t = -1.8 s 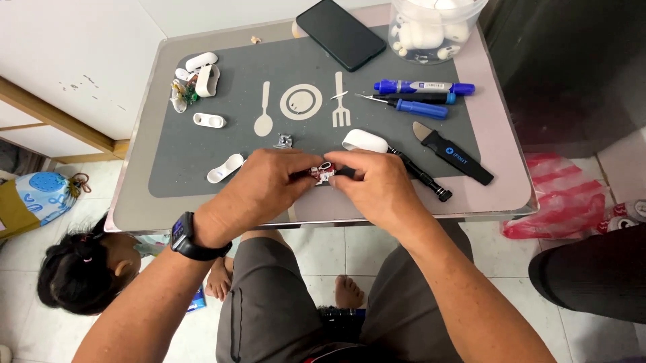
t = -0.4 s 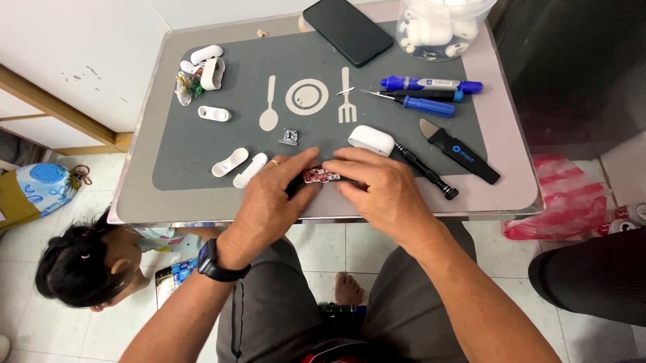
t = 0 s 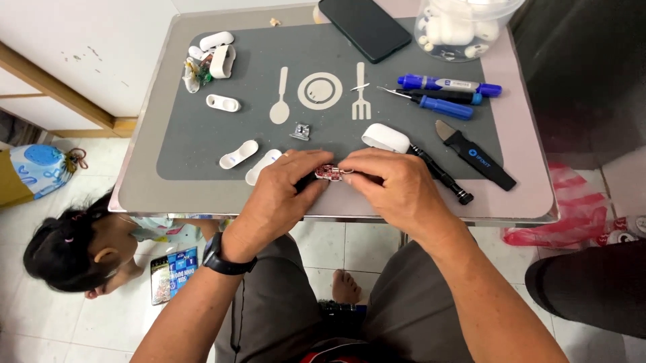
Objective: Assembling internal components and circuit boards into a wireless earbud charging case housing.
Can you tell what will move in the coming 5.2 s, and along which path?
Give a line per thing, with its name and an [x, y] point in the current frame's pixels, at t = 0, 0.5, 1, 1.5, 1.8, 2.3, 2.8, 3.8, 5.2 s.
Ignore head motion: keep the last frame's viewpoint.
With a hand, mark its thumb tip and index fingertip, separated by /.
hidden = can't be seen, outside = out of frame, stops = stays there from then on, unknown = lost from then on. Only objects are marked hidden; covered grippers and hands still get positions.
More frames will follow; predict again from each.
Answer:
red circuit board in white plastic frame: [332, 173] [329, 173] [332, 172] [333, 171] [341, 169] [347, 161] [349, 165] [351, 168] [353, 170]
left hand: [323, 184]/[334, 156] [322, 184]/[331, 152] [321, 175]/[317, 135] [318, 157]/[314, 134] [326, 168]/[327, 149] [334, 166]/[339, 150] [338, 162]/[342, 149] [337, 174]/[336, 142] [344, 178]/[344, 159]
right hand: [348, 176]/[334, 162] [343, 174]/[332, 165] [341, 176]/[332, 161] [339, 183]/[331, 155] [349, 176]/[342, 154] [355, 178]/[357, 143] [357, 182]/[360, 144] [362, 183]/[365, 139] [363, 186]/[368, 131]

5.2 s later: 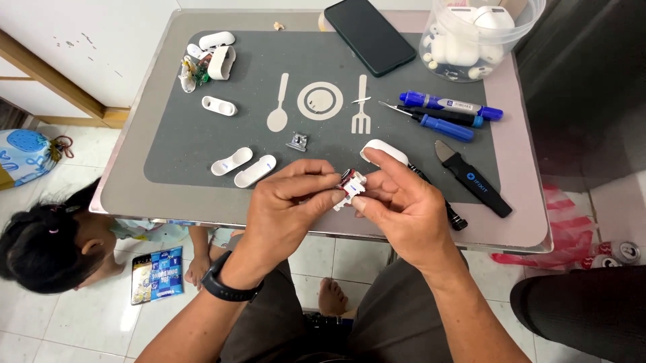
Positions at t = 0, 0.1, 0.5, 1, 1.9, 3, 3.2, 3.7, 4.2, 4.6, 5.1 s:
red circuit board in white plastic frame: [350, 188] [352, 186] [347, 183] [341, 182] [342, 186] [344, 188] [335, 192] stops
left hand: [341, 195]/[342, 176] [344, 193]/[344, 174] [338, 187]/[336, 171] [339, 185]/[336, 171] [335, 190]/[330, 173] [330, 198]/[346, 183] [326, 202]/[340, 175] [329, 204]/[335, 182] [331, 206]/[334, 186] [330, 204]/[330, 185] [326, 203]/[331, 184]
right hand: [359, 203]/[368, 148] [360, 202]/[369, 148] [354, 199]/[358, 160] [350, 190]/[351, 161] [349, 199]/[352, 167] [353, 199]/[349, 173] [351, 196]/[342, 181] [349, 199]/[340, 177] [344, 202]/[337, 189] [343, 201]/[334, 185] [343, 200]/[333, 183]

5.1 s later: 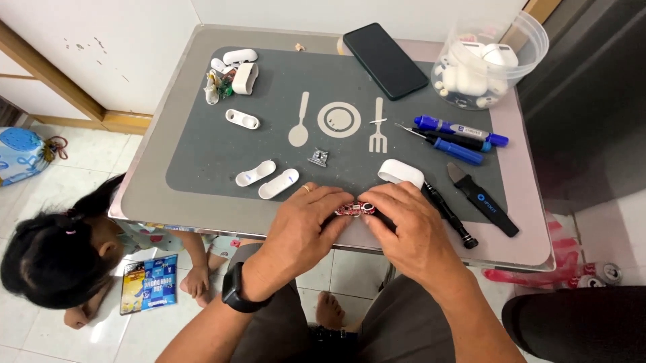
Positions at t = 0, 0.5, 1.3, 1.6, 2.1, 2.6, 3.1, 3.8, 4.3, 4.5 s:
red circuit board in white plastic frame: [354, 210] [353, 201] [353, 199] [352, 200] [356, 198] [359, 198] [359, 198] [359, 199] [364, 198] [365, 199]
black precision screwdriver: [448, 215] [433, 196] [451, 176] [392, 150] [383, 168] [405, 158] [404, 151] [387, 138] stops
white charging case outer shell: [401, 173] [401, 173] [401, 173] [401, 173] [399, 174] [398, 174] [409, 160] [414, 130] [409, 129] [407, 128]
left hand: [349, 217]/[355, 200] [346, 208]/[350, 194] [347, 208]/[349, 192] [347, 211]/[352, 192] [349, 209]/[355, 189] [352, 209]/[356, 189] [354, 210]/[357, 190] [358, 216]/[361, 188] [355, 205]/[366, 195] [353, 205]/[364, 196]
right hand: [364, 215]/[356, 198] [433, 216]/[435, 194] [453, 175]/[452, 165] [395, 148]/[394, 121] [385, 164]/[412, 136] [410, 148]/[438, 126] [402, 144]/[427, 120] [385, 140]/[415, 114] [382, 137]/[403, 119] [379, 138]/[402, 115]

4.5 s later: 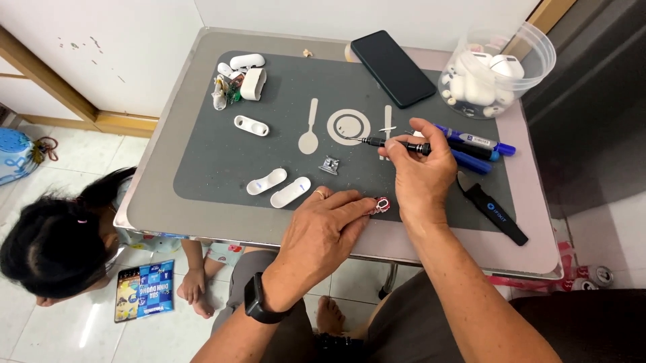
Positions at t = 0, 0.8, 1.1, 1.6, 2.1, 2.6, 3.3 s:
black precision screwdriver: [397, 144] [414, 159] [452, 196] [448, 213] [424, 214] [419, 214] [418, 214]
right hand: [389, 145]/[413, 122] [416, 159]/[440, 134] [457, 195]/[488, 165] [449, 214]/[477, 176] [425, 215]/[446, 178] [420, 214]/[440, 177] [419, 215]/[438, 178]

